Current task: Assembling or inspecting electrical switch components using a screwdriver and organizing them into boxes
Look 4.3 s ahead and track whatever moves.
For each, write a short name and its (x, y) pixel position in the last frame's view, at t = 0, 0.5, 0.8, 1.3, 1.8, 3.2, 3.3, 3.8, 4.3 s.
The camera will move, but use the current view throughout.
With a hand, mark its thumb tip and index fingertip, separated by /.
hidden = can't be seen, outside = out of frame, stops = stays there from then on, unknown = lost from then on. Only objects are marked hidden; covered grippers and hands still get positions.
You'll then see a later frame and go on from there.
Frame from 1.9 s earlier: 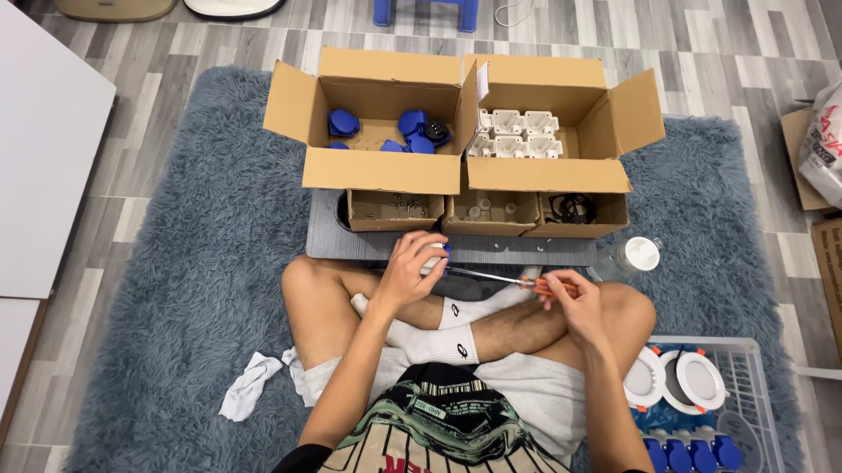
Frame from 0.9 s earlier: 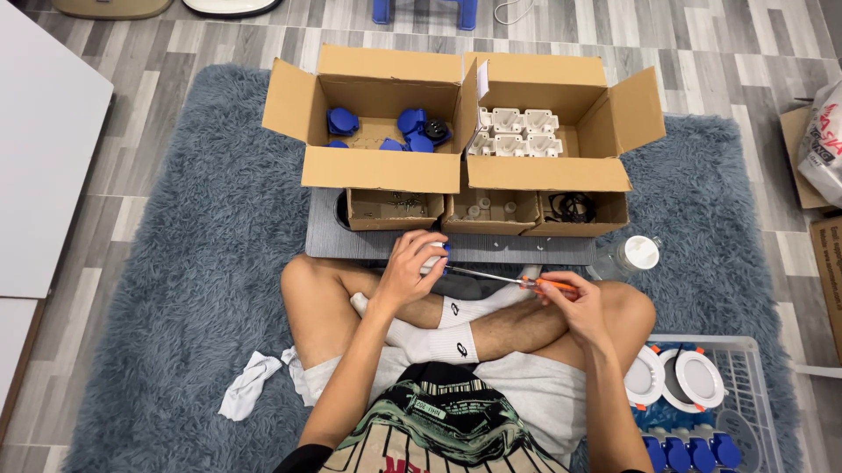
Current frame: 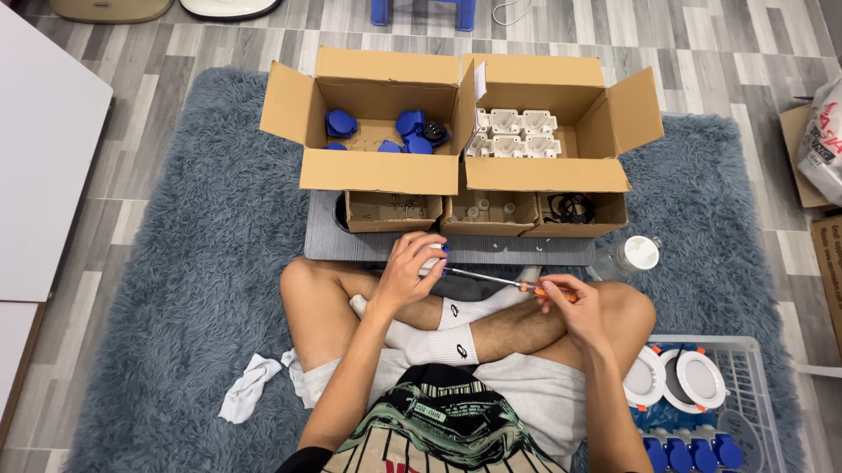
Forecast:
left hand: (445, 262)/(445, 258) (445, 265)/(445, 258) (444, 269)/(445, 258) (441, 273)/(445, 257) (445, 269)/(447, 255) (443, 273)/(444, 239) (442, 273)/(444, 244) (445, 275)/(449, 260) (447, 270)/(445, 260)
right hand: (545, 284)/(541, 276) (545, 282)/(542, 276) (547, 278)/(533, 280) (541, 280)/(531, 281) (549, 288)/(547, 282) (571, 281)/(562, 272) stops

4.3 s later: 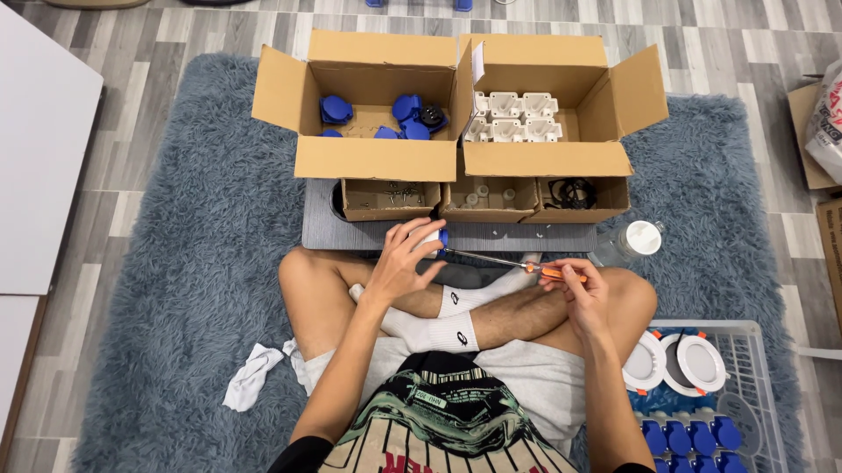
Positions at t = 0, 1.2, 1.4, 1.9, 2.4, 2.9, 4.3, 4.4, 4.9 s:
right hand: (568, 266)/(559, 260) (565, 265)/(555, 259) (563, 263)/(550, 258) (545, 274)/(546, 260) (543, 270)/(545, 252) (544, 264)/(540, 256) (545, 263)/(534, 262) stops

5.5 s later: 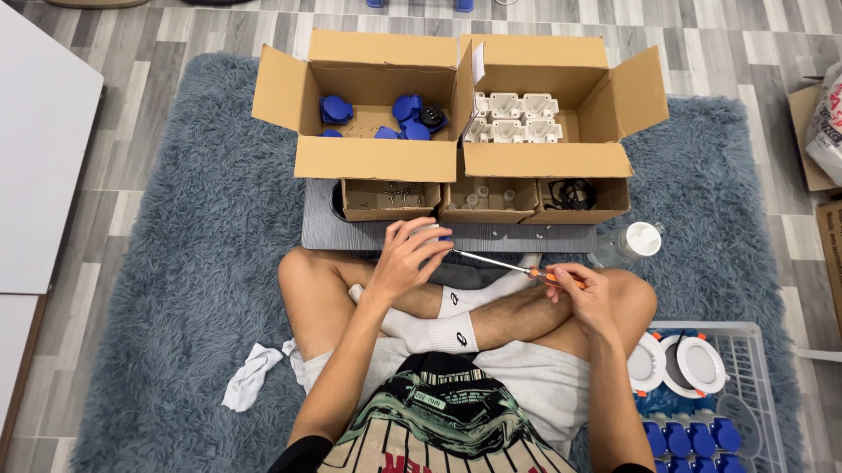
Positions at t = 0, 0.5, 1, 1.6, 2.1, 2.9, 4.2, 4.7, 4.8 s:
left hand: (447, 249)/(451, 246) (417, 220)/(419, 220) (436, 242)/(428, 228) (437, 255)/(441, 222) (438, 257)/(443, 246) stops
right hand: (557, 269)/(548, 266) (561, 270)/(551, 266) (555, 277)/(551, 265) (568, 269)/(559, 260) (566, 271)/(558, 265) (564, 269)/(556, 264) (545, 270)/(542, 260) (543, 269)/(543, 258) (538, 270)/(534, 261)

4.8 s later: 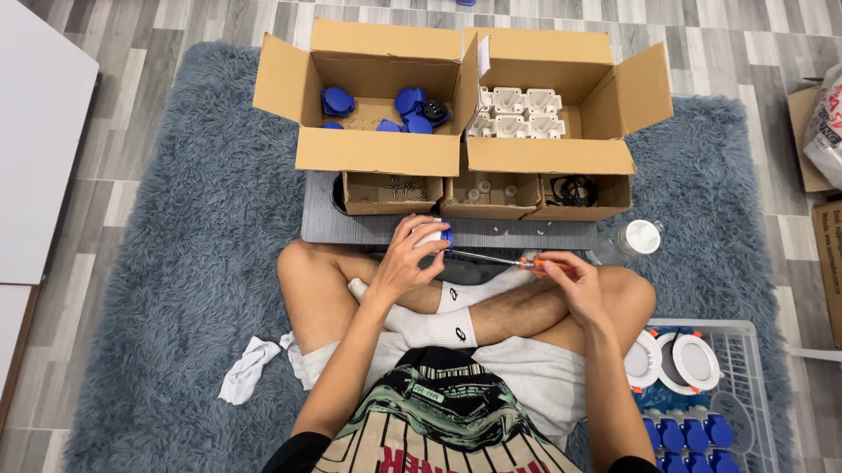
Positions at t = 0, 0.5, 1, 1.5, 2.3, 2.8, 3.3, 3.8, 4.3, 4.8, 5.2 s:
right hand: (539, 267)/(535, 258) (539, 270)/(537, 261) (541, 265)/(540, 258) (537, 268)/(538, 259) (543, 266)/(540, 259) (540, 271)/(540, 262) (540, 270)/(538, 261) (548, 261)/(536, 263) (546, 271)/(541, 266) (558, 268)/(549, 267) (560, 269)/(551, 267)

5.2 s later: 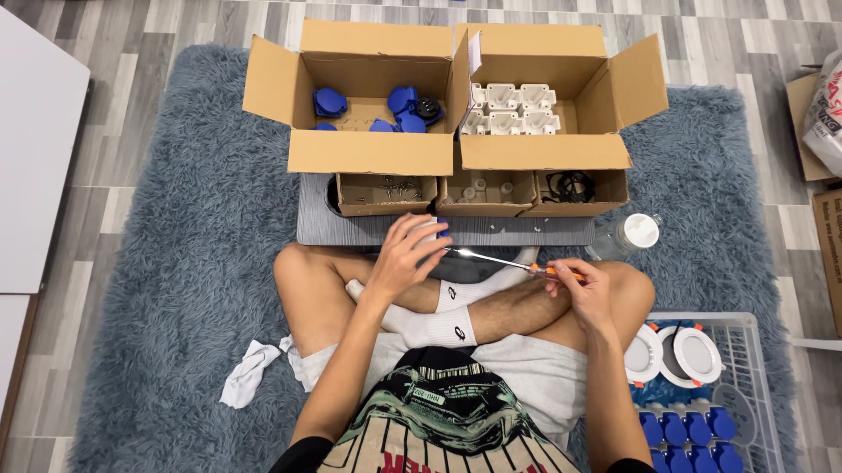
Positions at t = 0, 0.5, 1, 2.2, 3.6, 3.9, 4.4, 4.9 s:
orange-handled screwdriver: (524, 267) (515, 293) (491, 334) stops
blue socket cover with black core: (442, 231) (442, 235) (442, 235) (433, 238) (468, 290) (466, 289) (421, 266) (416, 271)
black rubber gasket: hidden hidden hidden hidden (480, 288) (479, 288) (593, 247) (571, 188)
left hand: (445, 247)/(451, 240) (414, 232)/(418, 230) (381, 202)/(377, 206) (441, 257)/(448, 228) (480, 313)/(473, 289) (480, 312)/(470, 288) (445, 280)/(420, 260) (420, 273)/(408, 256)
right hand: (559, 264)/(549, 262) (543, 284)/(535, 284) (506, 321)/(503, 322) (507, 311)/(499, 306) (486, 274)/(475, 268) (484, 274)/(477, 272) (593, 223)/(584, 223) (559, 229)/(554, 230)

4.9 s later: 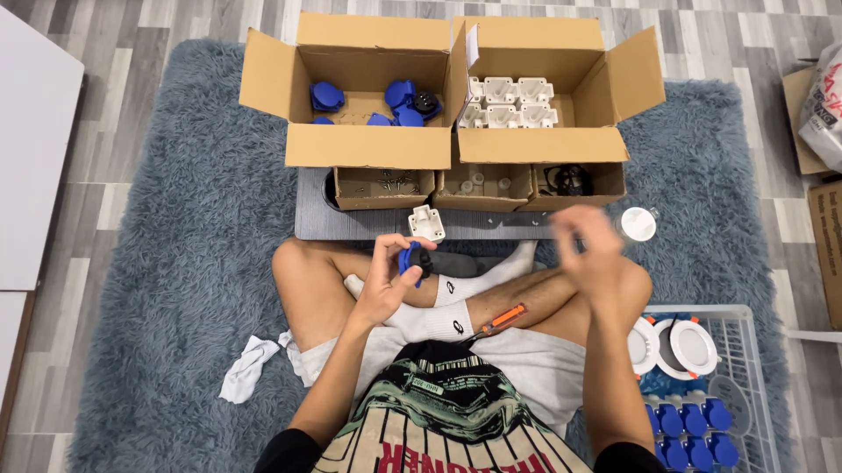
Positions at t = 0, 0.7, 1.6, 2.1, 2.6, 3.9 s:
orange-handled screwdriver: (484, 330) (480, 331) (489, 312) (481, 300) (480, 299) (461, 315)
blue socket cover with black core: (414, 264) (409, 259) (394, 259) (394, 268) (392, 268) (387, 275)
left hand: (418, 266)/(406, 249) (399, 259)/(405, 242) (376, 251)/(401, 246) (410, 262)/(410, 254) (409, 260)/(407, 258) (405, 263)/(402, 269)
right hand: (557, 221)/(552, 223) (487, 340)/(483, 321) (505, 330)/(496, 310) (492, 319)/(493, 301) (490, 317)/(490, 302) (473, 332)/(468, 319)

